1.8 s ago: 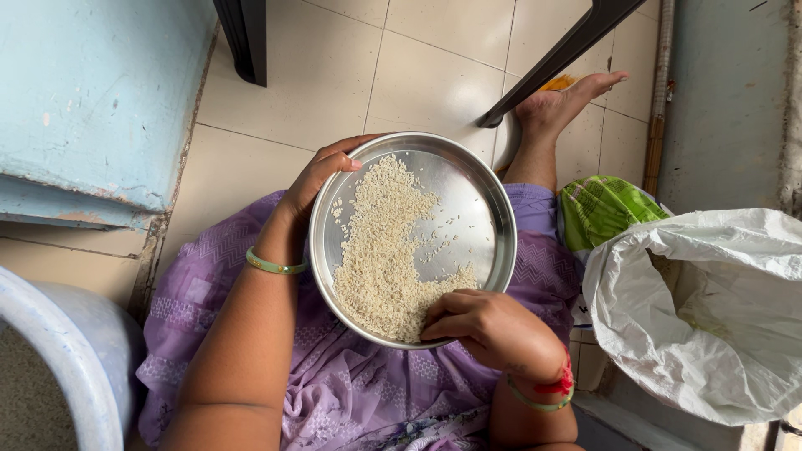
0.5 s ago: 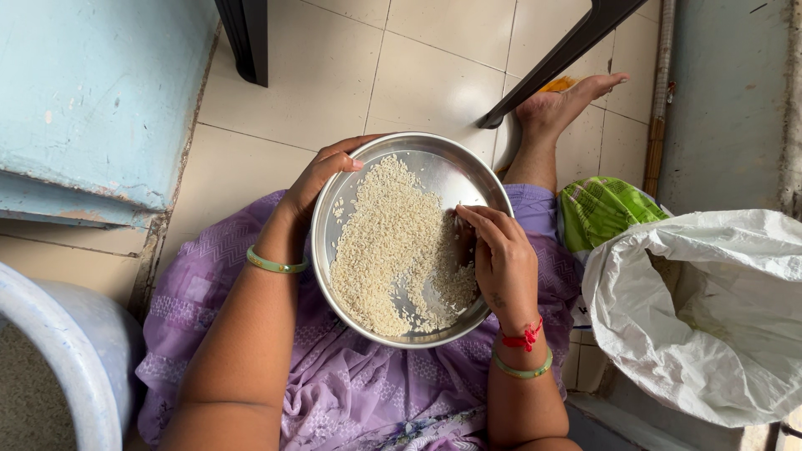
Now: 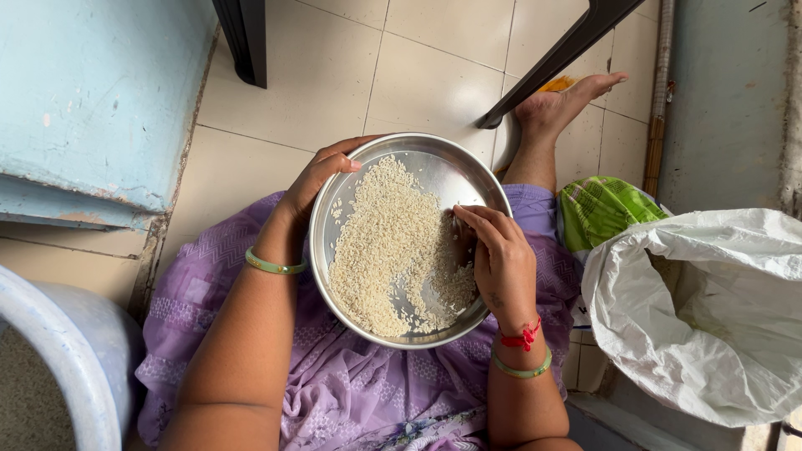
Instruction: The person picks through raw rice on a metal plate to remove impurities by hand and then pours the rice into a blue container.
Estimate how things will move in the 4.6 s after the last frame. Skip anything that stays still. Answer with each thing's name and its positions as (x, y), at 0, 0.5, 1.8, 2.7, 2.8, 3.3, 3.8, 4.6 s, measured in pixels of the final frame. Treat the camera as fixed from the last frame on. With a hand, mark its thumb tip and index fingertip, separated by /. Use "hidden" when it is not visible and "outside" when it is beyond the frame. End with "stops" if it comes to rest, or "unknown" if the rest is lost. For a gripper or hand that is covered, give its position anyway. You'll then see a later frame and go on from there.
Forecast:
right hand: (482, 238)/(459, 209) (477, 233)/(457, 209) (460, 245)/(440, 217) (473, 290)/(465, 295) (469, 289)/(463, 294) (431, 236)/(435, 226) (436, 233)/(444, 229) (541, 207)/(542, 191)

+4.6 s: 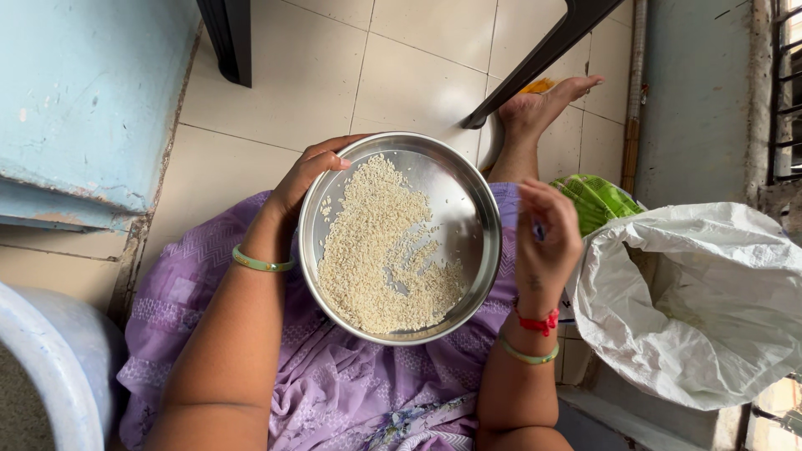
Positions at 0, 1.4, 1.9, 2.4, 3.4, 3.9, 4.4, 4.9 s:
round metal plate of rice: (400, 238) (407, 231) (419, 380) (414, 448) outside outside outside outside
left hand: (343, 163)/(375, 141) (332, 164)/(367, 131) (317, 331)/(355, 308) outside/(313, 371) outside/(316, 398) outside/(312, 404) outside/(313, 414) outside/(312, 387)
right hand: (526, 205)/(527, 189) (492, 251)/(505, 216) (530, 406)/(516, 351) (541, 436)/(519, 380) (541, 445)/(525, 396) outside/(543, 431) (443, 443)/(446, 428) (460, 439)/(465, 425)

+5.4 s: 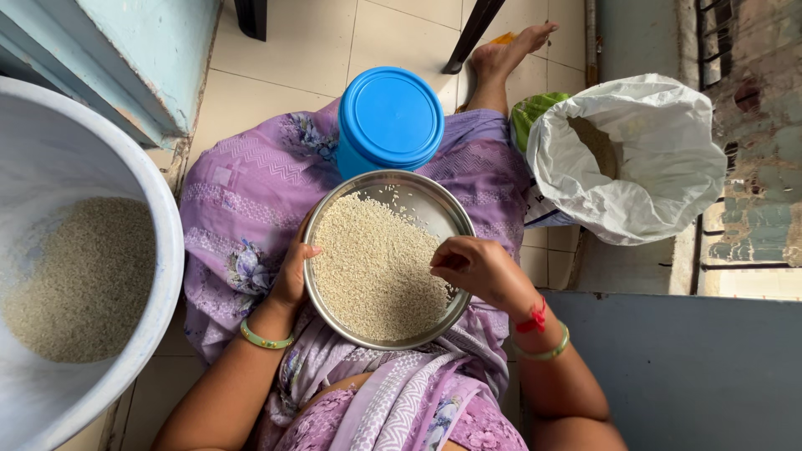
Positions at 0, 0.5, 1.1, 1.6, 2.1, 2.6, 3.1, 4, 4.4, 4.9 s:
right hand: (437, 268)/(439, 259) (557, 166)/(560, 158) (433, 244)/(435, 235) (420, 245)/(423, 241) (426, 243)/(424, 234) (423, 247)/(422, 239) (430, 243)/(430, 234) (445, 248)/(442, 237) (431, 289)/(408, 275) (467, 244)/(465, 217)

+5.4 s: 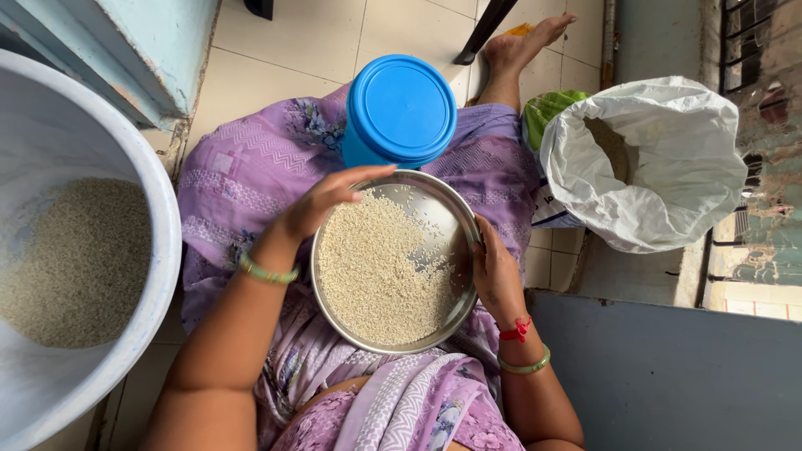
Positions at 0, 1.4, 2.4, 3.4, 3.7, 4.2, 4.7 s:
left hand: (358, 189)/(389, 158) (349, 169)/(403, 175) (349, 170)/(404, 165) (354, 169)/(405, 164) (351, 167)/(401, 161) (355, 167)/(405, 163) (352, 172)/(406, 167)
right hand: (474, 243)/(475, 215) (439, 286)/(421, 269) (360, 232)/(360, 223) (445, 234)/(436, 228) (624, 120)/(641, 99) (426, 275)/(417, 266) (443, 321)/(418, 312)

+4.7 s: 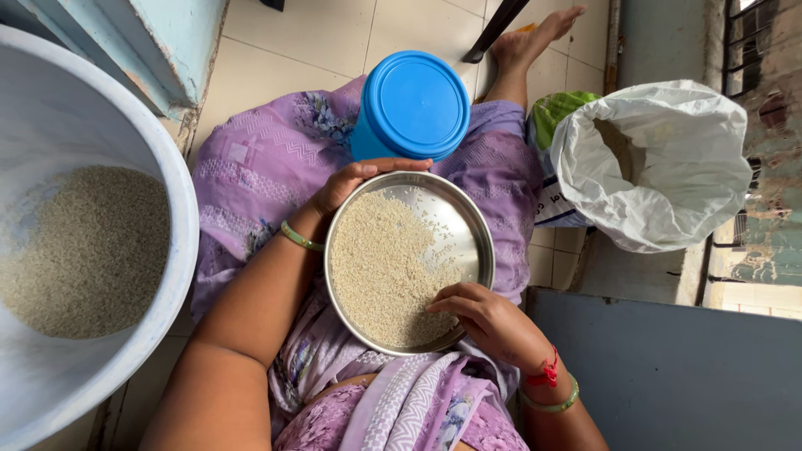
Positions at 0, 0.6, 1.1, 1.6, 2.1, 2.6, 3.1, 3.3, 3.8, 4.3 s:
right hand: (456, 318)/(432, 309) (461, 330)/(437, 316) (465, 339)/(442, 336) (429, 332)/(392, 329) (465, 268)/(447, 252) (472, 316)/(456, 315) (463, 254)/(448, 236) (456, 251)/(443, 236) (441, 284)/(410, 264) (479, 272)/(465, 258)

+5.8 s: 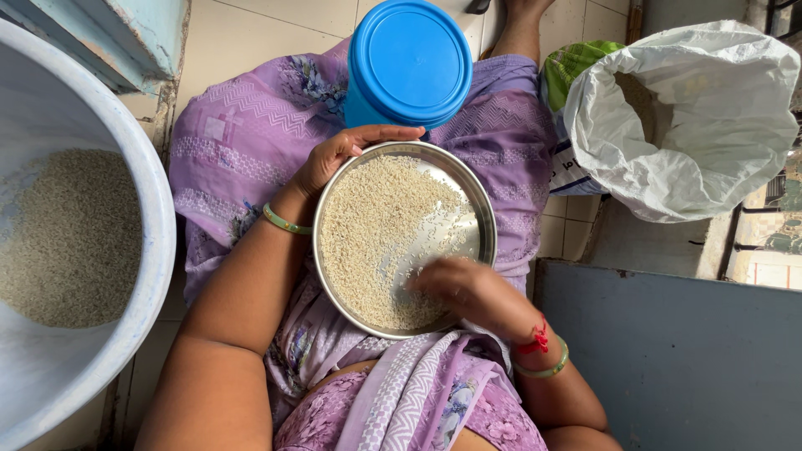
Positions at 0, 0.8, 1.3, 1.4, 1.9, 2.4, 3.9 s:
right hand: (440, 305)/(411, 289) (455, 257)/(441, 242) (436, 305)/(404, 295) (438, 287)/(408, 271) (421, 281)/(397, 266) (466, 244)/(458, 235) (441, 270)/(420, 253)

